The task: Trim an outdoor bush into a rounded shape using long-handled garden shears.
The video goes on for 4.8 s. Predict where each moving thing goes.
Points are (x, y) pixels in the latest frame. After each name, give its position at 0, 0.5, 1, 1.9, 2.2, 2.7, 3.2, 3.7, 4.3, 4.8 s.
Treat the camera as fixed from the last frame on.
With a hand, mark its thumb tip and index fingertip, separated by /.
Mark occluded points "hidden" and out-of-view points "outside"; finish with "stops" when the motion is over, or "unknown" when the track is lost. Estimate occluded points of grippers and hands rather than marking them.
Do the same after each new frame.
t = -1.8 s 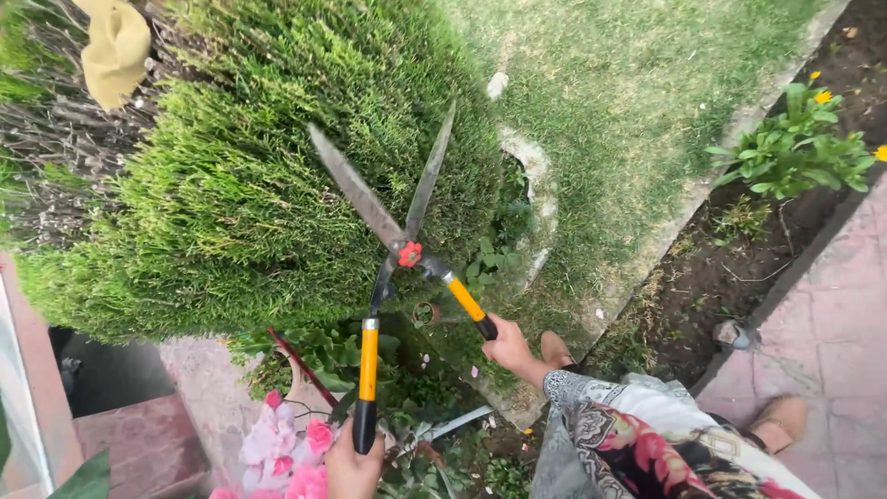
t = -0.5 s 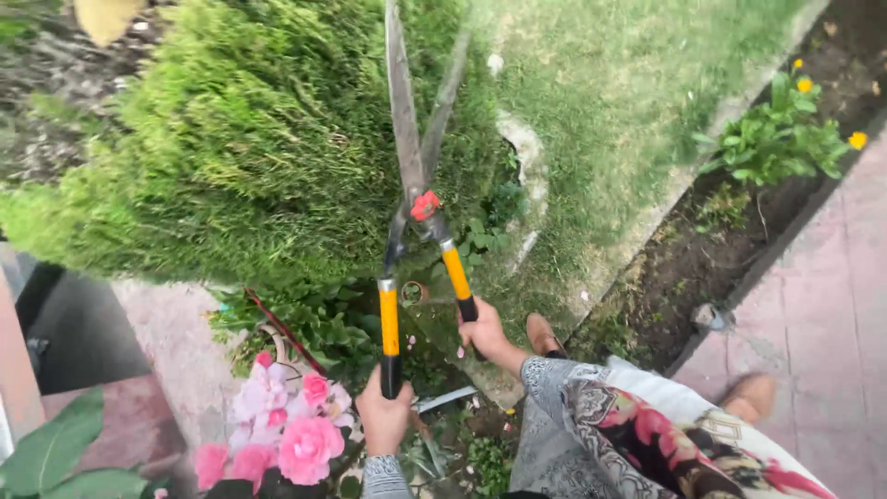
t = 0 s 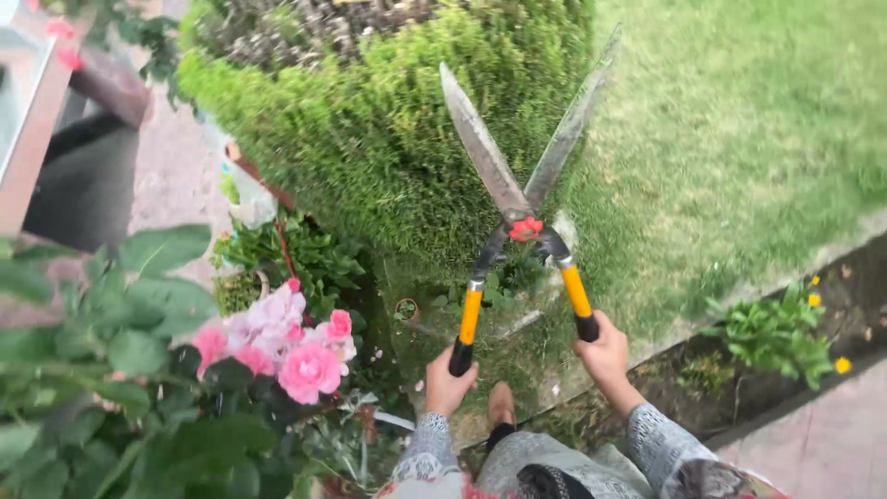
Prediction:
garden shears with orange and black handles: (524, 230) (490, 237) (480, 278) (452, 242) (446, 245) (428, 238) (428, 244) (434, 249) (424, 236) (445, 257)
left hand: (474, 363)/(467, 350) (527, 374)/(523, 375) (586, 348)/(576, 343) (591, 298)/(584, 295) (595, 295)/(592, 296) (572, 305)/(566, 300) (577, 310)/(575, 306) (577, 328)/(571, 316) (578, 298)/(575, 294) (594, 306)/(598, 314)
right hand: (578, 342)/(585, 324) (607, 362)/(614, 331) (610, 344)/(618, 321) (540, 279)/(559, 255) (534, 286)/(551, 261) (530, 298)/(549, 278) (527, 304)/(543, 288) (523, 296)/(545, 277) (524, 300)/(546, 284) (556, 341)/(568, 312)

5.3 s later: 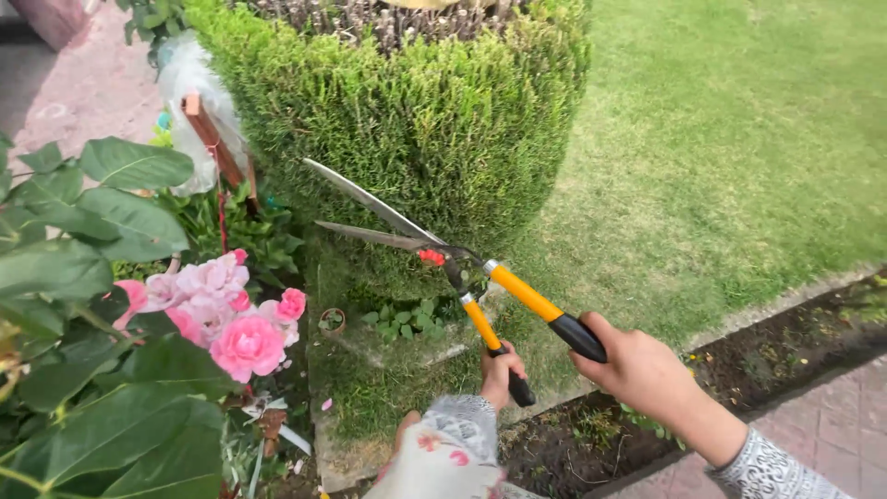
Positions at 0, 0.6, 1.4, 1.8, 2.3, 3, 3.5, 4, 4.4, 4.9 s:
garden shears with orange and black handles: (437, 255) (518, 250) (469, 259) (441, 243) (428, 256) (504, 205) (503, 187) (477, 239) (478, 204) (454, 224)
left hand: (519, 356)/(512, 348) (444, 360)/(436, 349) (396, 359)/(381, 374) (376, 328)/(363, 342) (403, 356)/(396, 367) (452, 289)/(442, 300) (476, 290)/(470, 303) (423, 348)/(413, 356) (427, 320)/(419, 330) (415, 345)/(410, 349)
right hand: (574, 358)/(582, 330) (560, 366)/(573, 369) (447, 366)/(453, 366) (395, 344)/(401, 344) (405, 362)/(407, 364) (468, 304)/(468, 301) (472, 300)/(472, 298) (476, 339)/(482, 338) (460, 319)/(464, 318) (433, 341)/(436, 338)

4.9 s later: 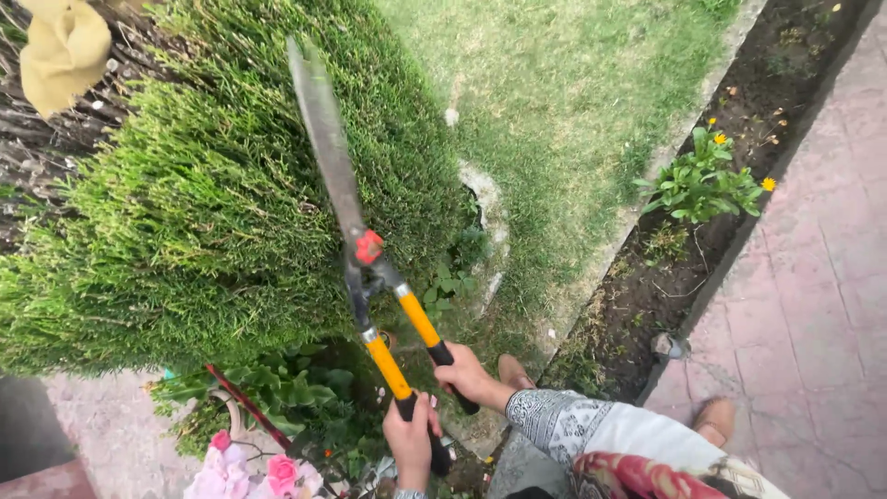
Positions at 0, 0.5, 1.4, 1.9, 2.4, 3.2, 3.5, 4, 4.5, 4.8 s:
garden shears with orange and black handles: (364, 249) (416, 291) (391, 269) (405, 274) (398, 263) (408, 252) (416, 252) (431, 313) (580, 283) (658, 245)
left hand: (422, 400)/(422, 404) (391, 441)/(388, 447) (417, 394)/(415, 404) (422, 407)/(420, 418) (428, 387)/(428, 393) (409, 381)/(407, 394) (426, 382)/(424, 389) (404, 458)/(405, 462) (583, 460)/(575, 460) (701, 434)/(686, 432)
right hand: (438, 373)/(440, 366) (456, 377)/(456, 376) (434, 382)/(435, 377) (455, 375)/(454, 370) (433, 389)/(433, 383) (449, 358)/(447, 353) (429, 388)/(428, 383) (497, 394)/(497, 390) (687, 380)/(678, 368) (769, 348)/(757, 333)

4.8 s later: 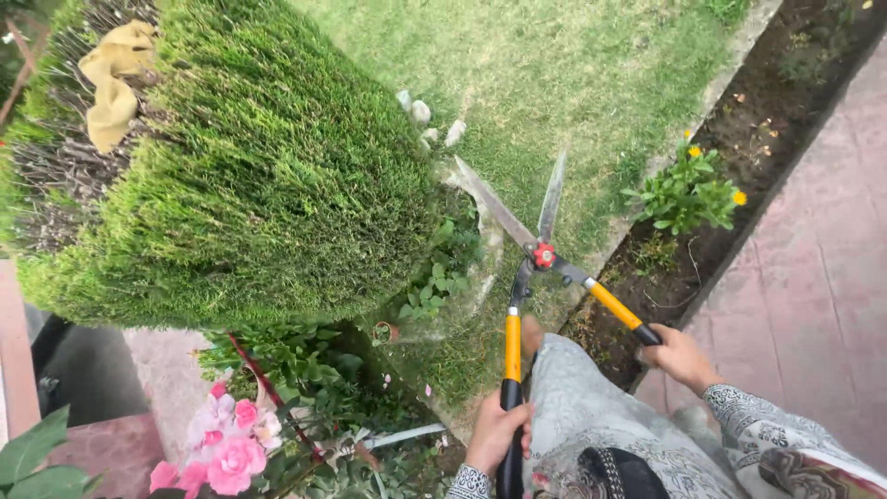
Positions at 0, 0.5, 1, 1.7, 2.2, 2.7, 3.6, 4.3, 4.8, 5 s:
garden shears with orange and black handles: (542, 256) (487, 115) (384, 106) (399, 82) (386, 27) (378, 119) (379, 58) outside outside outside
left hand: (531, 409)/(523, 407) (453, 222)/(448, 220) (401, 160)/(399, 166) (449, 126)/(440, 128) (448, 56)/(432, 72) (464, 196)/(448, 205) (515, 52)/(499, 58) outside outside outside
right hand: (645, 352)/(644, 339) (567, 207)/(568, 203) (472, 168)/(471, 166) (493, 126)/(487, 124) (481, 81)/(475, 78) (462, 96)/(457, 97) (477, 23)/(469, 21) outside outside outside

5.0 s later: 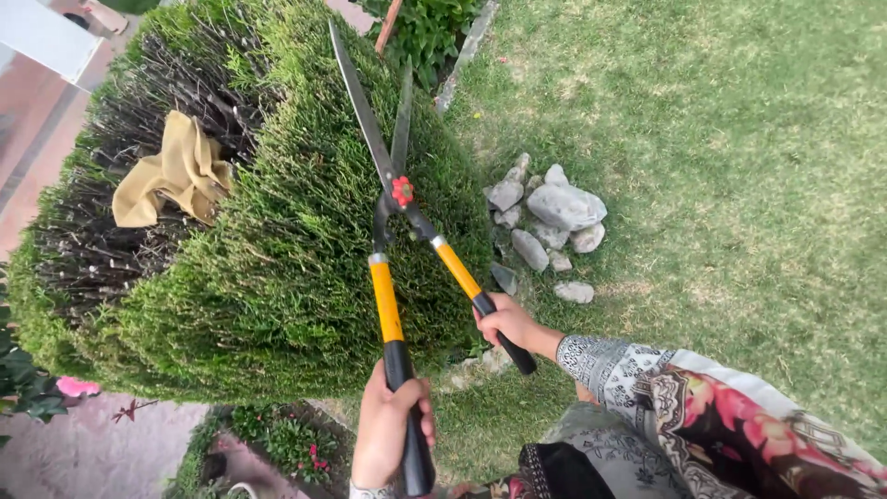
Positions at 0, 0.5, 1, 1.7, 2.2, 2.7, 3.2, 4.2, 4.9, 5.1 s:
garden shears with orange and black handles: (399, 193) (394, 165) (415, 177) (392, 173) (438, 174) (416, 96) (421, 98) (425, 75) (411, 50) (393, 44)
left hand: (424, 386)/(414, 380) (469, 327)/(455, 324) (493, 385)/(474, 370) (520, 325)/(503, 318) (529, 362)/(511, 341) (474, 238)/(463, 230) (542, 231)/(522, 228) (467, 212)/(457, 207) (456, 168)/(447, 167) (501, 167)/(483, 169)
right hand: (483, 328)/(482, 321) (493, 307)/(484, 299) (526, 295)/(520, 286) (507, 306)/(501, 299) (566, 261)/(554, 242) (532, 213)/(512, 205) (535, 212)/(520, 204) (544, 175)/(526, 164) (533, 145)/(512, 137) (504, 159)/(489, 156)

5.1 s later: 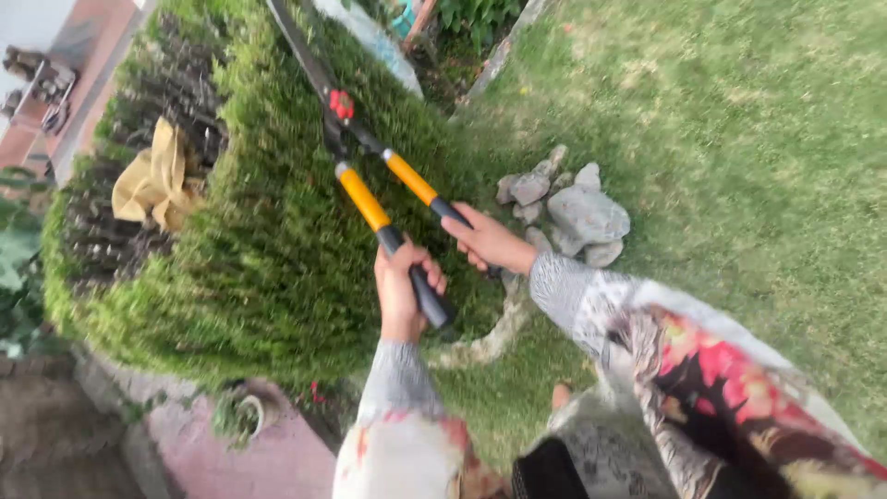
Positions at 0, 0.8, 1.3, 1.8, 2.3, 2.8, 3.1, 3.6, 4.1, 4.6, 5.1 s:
garden shears with orange and black handles: (338, 107) (341, 67) (314, 76) (332, 71) (413, 112) (566, 191) (559, 202) (445, 204) (428, 183) (422, 180) (405, 186)
left hand: (416, 253)/(405, 247) (382, 225)/(382, 217) (384, 206)/(377, 202) (311, 207)/(320, 203) (447, 335)/(433, 306) (576, 359)/(549, 329) (565, 377)/(544, 352) (458, 345)/(437, 334) (451, 314)/(434, 306) (466, 310)/(452, 302) (440, 346)/(426, 335)
right hand: (447, 224)/(444, 209) (461, 185)/(458, 170) (439, 180)/(436, 171) (473, 155)/(465, 145) (529, 235)/(531, 224) (605, 329)/(611, 331) (599, 335)/(603, 335) (502, 323)/(510, 325) (479, 311)/(490, 313) (474, 308)/(483, 317) (492, 304)/(500, 303)

